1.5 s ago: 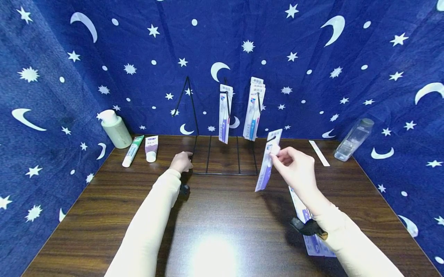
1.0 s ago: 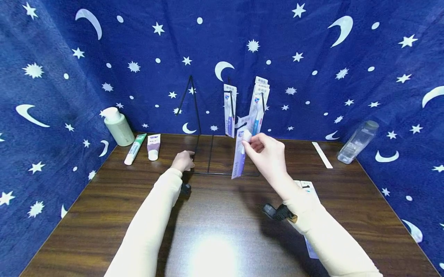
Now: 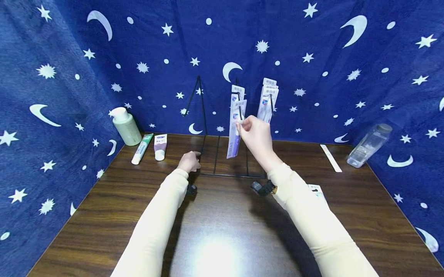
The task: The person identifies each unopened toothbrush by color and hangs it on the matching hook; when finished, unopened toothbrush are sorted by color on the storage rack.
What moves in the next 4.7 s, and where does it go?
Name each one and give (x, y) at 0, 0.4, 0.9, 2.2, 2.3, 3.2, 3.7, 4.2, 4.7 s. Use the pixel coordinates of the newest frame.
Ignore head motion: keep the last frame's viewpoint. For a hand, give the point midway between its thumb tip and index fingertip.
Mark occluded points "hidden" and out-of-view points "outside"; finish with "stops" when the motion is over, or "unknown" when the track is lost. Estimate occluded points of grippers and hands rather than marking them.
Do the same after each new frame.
purple toothbrush in blister pack: (235, 129) (235, 120) stops
purple toothbrush in blister pack: (315, 223) (315, 223) (315, 223) (315, 223) (315, 223) (313, 221) (308, 200) (291, 169) (257, 153)
right hand: (239, 124) (238, 114) (239, 114) (309, 184) (311, 189) (311, 203) (311, 183) (300, 166) (262, 150)

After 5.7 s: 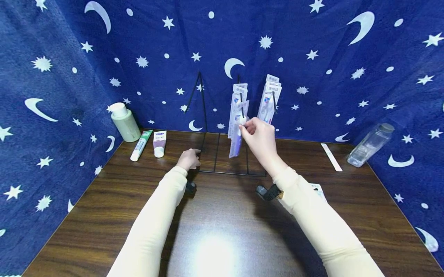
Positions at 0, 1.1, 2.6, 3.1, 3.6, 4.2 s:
purple toothbrush in blister pack: (330, 223) (330, 223) (330, 223) (331, 225) (329, 214) (308, 176)
right hand: (242, 126) (252, 132) (329, 201) (327, 204) (328, 194) (315, 171)

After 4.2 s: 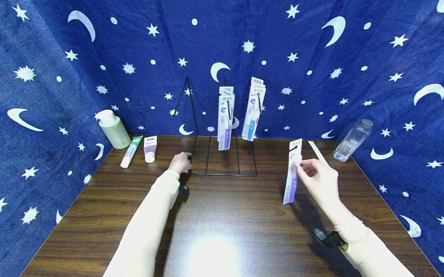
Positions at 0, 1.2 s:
purple toothbrush in blister pack: (293, 172) (228, 141)
right hand: (300, 167) (231, 136)

